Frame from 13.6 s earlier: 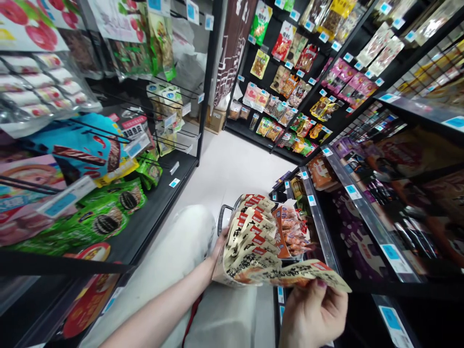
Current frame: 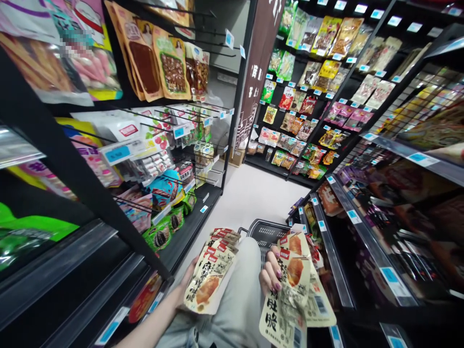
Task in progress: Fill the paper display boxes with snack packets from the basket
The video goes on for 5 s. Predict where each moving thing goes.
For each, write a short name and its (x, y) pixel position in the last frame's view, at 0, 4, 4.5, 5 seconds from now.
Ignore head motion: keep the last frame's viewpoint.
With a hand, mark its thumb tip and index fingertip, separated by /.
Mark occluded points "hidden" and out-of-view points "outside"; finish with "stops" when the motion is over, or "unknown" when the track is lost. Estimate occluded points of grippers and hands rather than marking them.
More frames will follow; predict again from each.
paper display box of cream snack packets: (210, 273) (232, 276) (230, 276) (230, 264)
bunch of cream snack packets: (296, 288) (282, 280) (312, 281) (254, 267)
left hand: (204, 257)/(221, 262) (223, 253)/(243, 252) (221, 250)/(240, 256) (221, 245)/(242, 251)
right hand: (280, 254)/(277, 247) (295, 255)/(292, 254) (293, 251)/(289, 251) (266, 258)/(267, 257)

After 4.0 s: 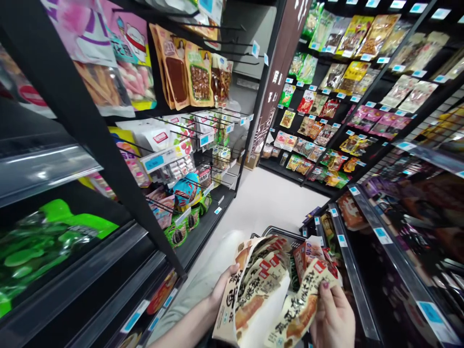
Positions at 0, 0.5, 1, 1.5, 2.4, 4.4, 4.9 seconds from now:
paper display box of cream snack packets: (250, 290) (247, 289) (248, 277) (252, 273) (249, 275) hidden hidden
bunch of cream snack packets: (304, 304) (340, 312) (275, 284) (272, 288) (347, 295) (262, 268) (276, 268)
left hand: (242, 264)/(261, 265) (239, 261)/(257, 268) (240, 256)/(260, 264) (241, 256)/(262, 264) (237, 258)/(251, 262) unknown
right hand: (321, 280)/(315, 276) (317, 273)/(312, 272) (288, 277)/(287, 275) (271, 282)/(273, 274) (343, 272)/(334, 268) (264, 267)/(266, 269) (284, 262)/(280, 265)

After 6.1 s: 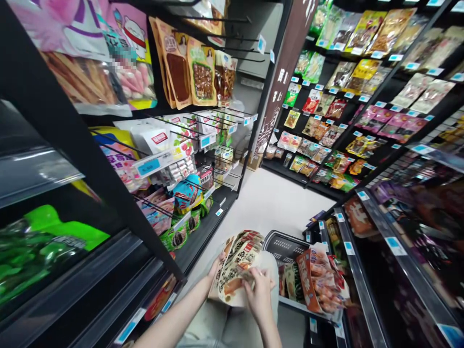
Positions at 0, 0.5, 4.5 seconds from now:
bunch of cream snack packets: (243, 283) (290, 295) (297, 287)
right hand: (247, 280)/(244, 274) (300, 273)/(289, 273) (300, 244)/(287, 245)

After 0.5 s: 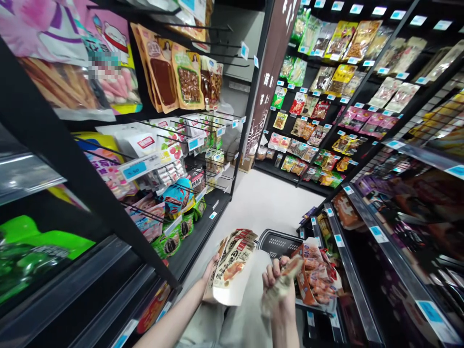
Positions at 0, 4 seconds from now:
bunch of cream snack packets: (281, 284) (287, 277)
right hand: (290, 263)/(280, 265) (289, 236)/(277, 239)

